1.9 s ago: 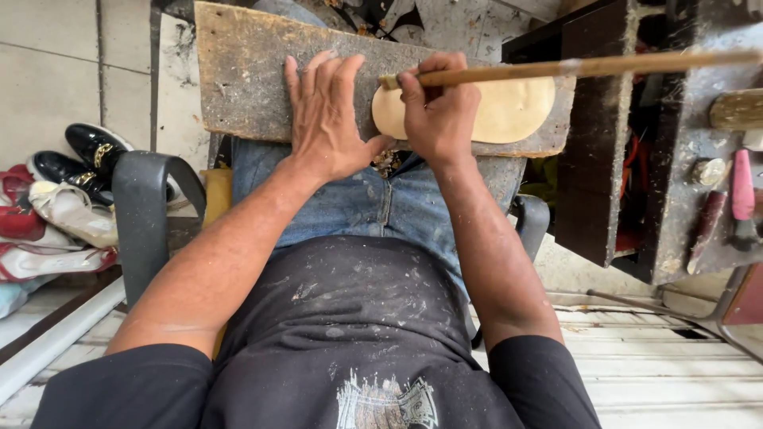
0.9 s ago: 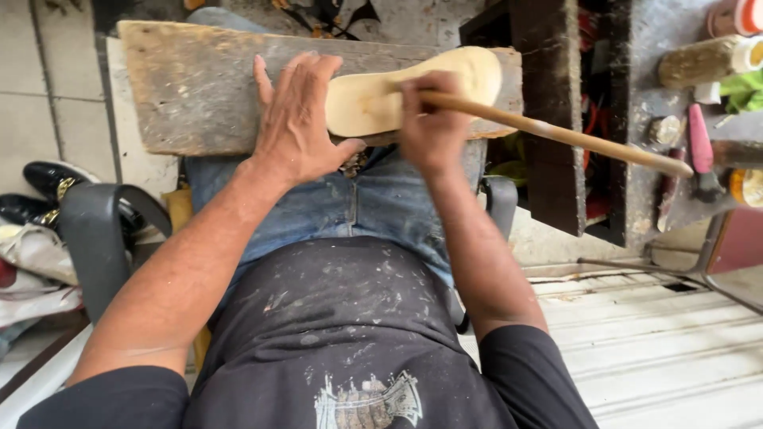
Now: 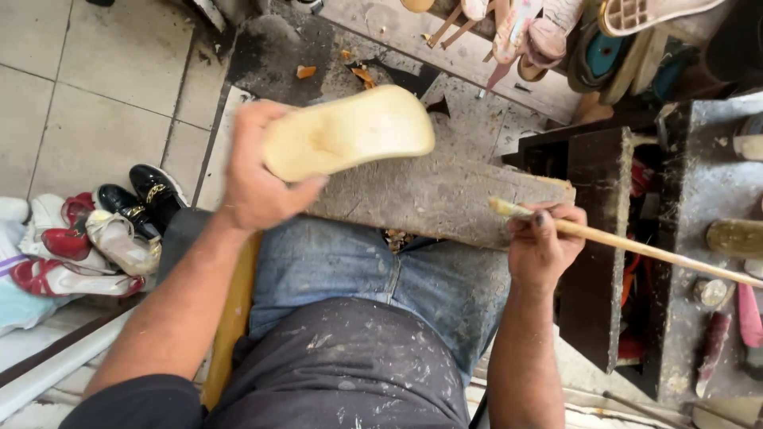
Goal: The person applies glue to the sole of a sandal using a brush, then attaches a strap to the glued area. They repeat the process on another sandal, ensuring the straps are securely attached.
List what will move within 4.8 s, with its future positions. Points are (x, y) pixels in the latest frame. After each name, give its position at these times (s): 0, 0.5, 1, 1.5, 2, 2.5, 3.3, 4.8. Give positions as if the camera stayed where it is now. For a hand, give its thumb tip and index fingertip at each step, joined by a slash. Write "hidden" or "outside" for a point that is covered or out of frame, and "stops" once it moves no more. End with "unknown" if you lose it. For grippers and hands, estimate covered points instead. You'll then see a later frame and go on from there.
long wooden-handled glue brush: (632, 247) (611, 223) (601, 211) (608, 211) (614, 213) (610, 220) outside outside
plain tan sandal sole: (348, 132) outside outside outside outside outside hidden hidden
tan sandal with white flower strap: hidden outside outside outside outside outside (417, 207) (483, 226)
left hand: (323, 173)/(287, 116) outside outside outside outside (357, 29)/outside (368, 197)/(383, 131) (486, 125)/(504, 138)
right hand: (542, 216)/(553, 216) (524, 216)/(531, 211) (526, 213)/(532, 206) (529, 212)/(534, 205) (527, 208)/(533, 206) (529, 210)/(537, 204) outside outside

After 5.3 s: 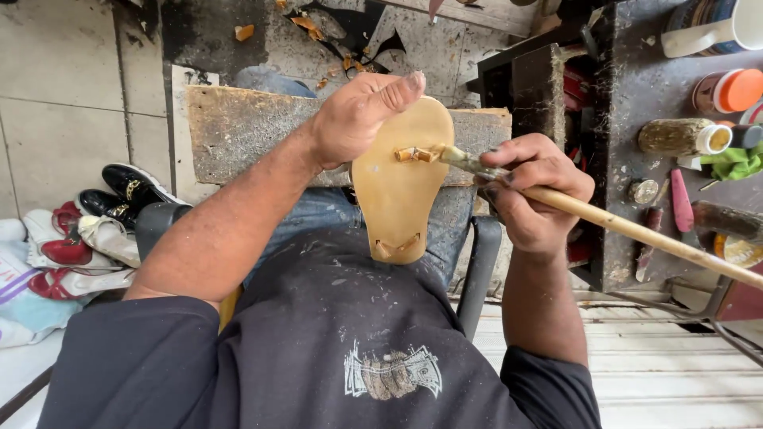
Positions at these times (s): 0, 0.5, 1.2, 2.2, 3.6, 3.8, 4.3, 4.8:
long wooden-handled glue brush: (608, 220) (599, 221) (590, 210) (582, 244) (513, 150) (536, 134) (548, 110) (604, 127)
tan sandal with white flower strap: (401, 179) (399, 184) (401, 180) (394, 182) (410, 134) (445, 107) (480, 81) (514, 95)
left hand: (418, 79)/(403, 128) (420, 89)/(405, 133) (412, 79)/(426, 117) (411, 92)/(433, 114) (388, 85)/(387, 77) (398, 109)/(396, 99) (459, 198)/(449, 123) (456, 195)/(457, 129)
right hand: (498, 182)/(508, 190) (488, 185)/(489, 188) (483, 175)/(490, 180) (476, 160)/(488, 171) (438, 219)/(451, 203) (462, 202)/(467, 180) (459, 180)/(460, 163) (454, 181)/(460, 171)

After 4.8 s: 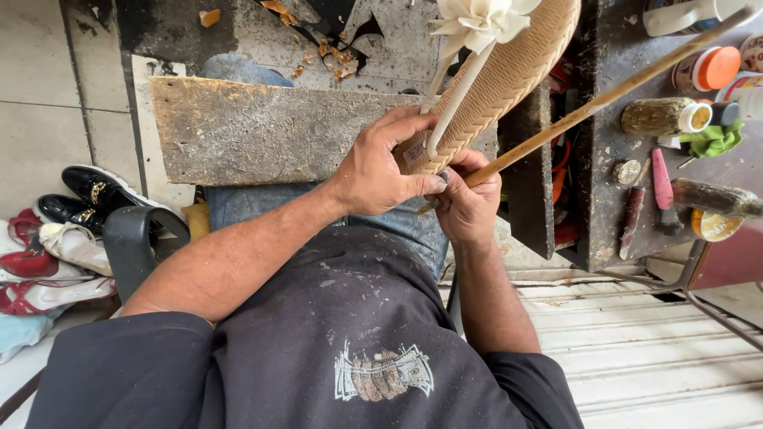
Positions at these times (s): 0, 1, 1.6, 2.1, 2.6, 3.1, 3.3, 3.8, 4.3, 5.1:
long wooden-handled glue brush: (590, 108) (579, 107) (470, 115) (574, 143) outside outside outside outside (639, 210) (634, 247)
tan sandal with white flower strap: (501, 77) (454, 105) (430, 130) (444, 117) (468, 113) (457, 111) (452, 109) (467, 99) (517, 101) (520, 108)
left hand: (446, 185)/(444, 116) (439, 146)/(431, 139) (396, 136)/(398, 145) (407, 128)/(410, 127) (422, 116)/(439, 107) (412, 115)/(425, 106) (410, 113)/(425, 100) (425, 106)/(447, 89) (455, 109)/(467, 114) (458, 115)/(470, 119)
right hand: (442, 170)/(446, 159) (431, 165)/(439, 153) (397, 175)/(406, 161) (471, 175)/(456, 177) outside (729, 117)/(743, 115) (734, 113)/(739, 112) outside (520, 191)/(542, 183) (522, 188)/(539, 201)

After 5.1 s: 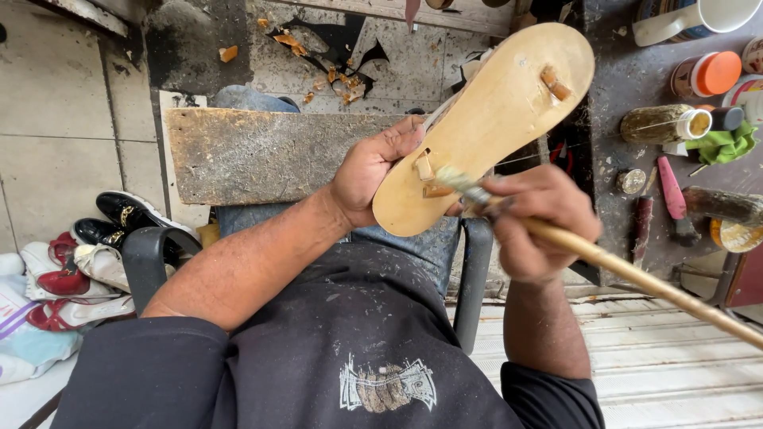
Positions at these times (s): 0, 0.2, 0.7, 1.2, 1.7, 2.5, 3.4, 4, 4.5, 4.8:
long wooden-handled glue brush: (602, 259) (607, 255) (598, 269) (595, 269) (586, 288) (601, 234) (589, 213) outside outside outside
tan sandal with white flower strap: (485, 125) (487, 131) (483, 136) (481, 135) (466, 117) (462, 100) (398, 164) (391, 170) (377, 188) (386, 190)
left hand: (426, 134)/(439, 138) (425, 140)/(420, 139) (428, 141)/(438, 145) (429, 139)/(438, 142) (419, 127)/(428, 132) (412, 113)/(421, 121) (365, 160)/(377, 164) (358, 156)/(385, 167) (353, 174)/(376, 172) (360, 181)/(388, 182)
right hand: (490, 202)/(507, 214) (502, 202)/(506, 211) (480, 205)/(484, 216) (474, 202)/(486, 211) (466, 218)/(472, 231) (481, 198)/(490, 217) (487, 172)/(500, 180) (675, 184)/(672, 185) (732, 126)/(738, 120) outside

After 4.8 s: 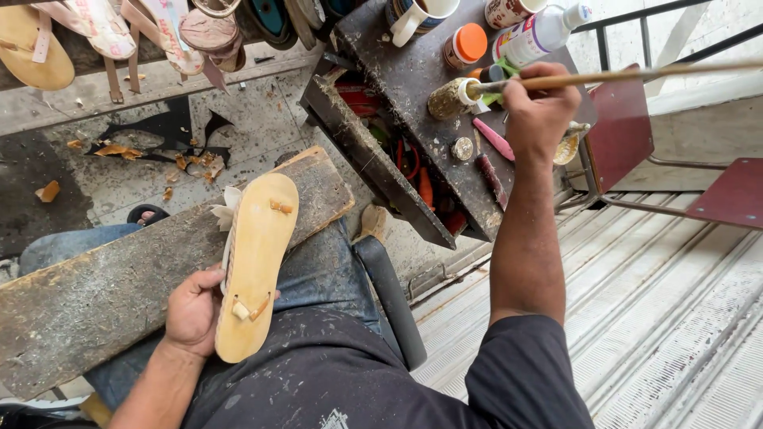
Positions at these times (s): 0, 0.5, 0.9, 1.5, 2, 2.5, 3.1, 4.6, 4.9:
long wooden-handled glue brush: (620, 75) (631, 115) (628, 104) (520, 120) (499, 206) (460, 281) (436, 295) (299, 199) (291, 184)
tan sandal with white flower strap: (255, 266) (236, 271) (204, 260) (48, 211) (175, 246) (135, 337) (99, 277) outside outside
glue-crusted jar with white rim: (453, 99) (453, 99) (453, 99) (463, 112) (422, 178) (356, 250) (303, 271) (181, 226) (181, 226)
left hand: (221, 273)/(255, 256) (202, 271)/(230, 229) (160, 274)/(207, 225) (23, 244)/(58, 172) (150, 256)/(189, 191) (111, 371)/(148, 302) (50, 306)/(71, 286) outside outside/(16, 413)
right hand: (511, 81)/(517, 78) (540, 101)/(553, 99) (499, 102)/(501, 100) (478, 109)/(490, 108) (439, 177)/(456, 182) (368, 248)/(386, 256) (324, 272)/(345, 282) (208, 220)/(203, 222) (209, 213)/(201, 214)

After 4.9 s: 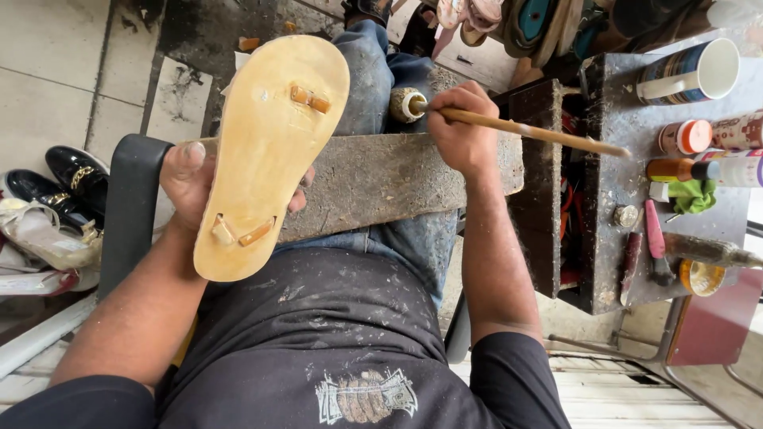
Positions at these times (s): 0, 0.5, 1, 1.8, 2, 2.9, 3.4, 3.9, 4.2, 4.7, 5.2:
long wooden-handled glue brush: (525, 130) (564, 116) (568, 153) (567, 190) (559, 225) (543, 209) (582, 154) (526, 182) (558, 168) (593, 153) (602, 159)
tan sandal with white flower strap: (271, 155) (296, 152) (296, 155) (352, 180) (358, 185) (359, 192) (363, 187) (366, 187) (367, 188) (360, 196) (335, 185)
left hand: (195, 153)/(287, 122) (241, 139)/(276, 114) (254, 108)/(305, 102) (344, 96)/(359, 107) (358, 100)/(371, 110) (359, 111)/(374, 118) (355, 111)/(373, 123) (369, 106)/(383, 115) (369, 107)/(381, 114) (361, 108)/(377, 120) (332, 130)/(357, 136)
right hand: (434, 112)/(433, 107) (463, 106)/(477, 100) (563, 122)/(557, 122) (429, 116)/(452, 126) (412, 122)/(433, 143) (404, 143)/(425, 166) (476, 99)/(494, 112) (390, 149)/(421, 170) (428, 113)/(459, 131) (475, 101)/(504, 111) (497, 115)/(497, 118)

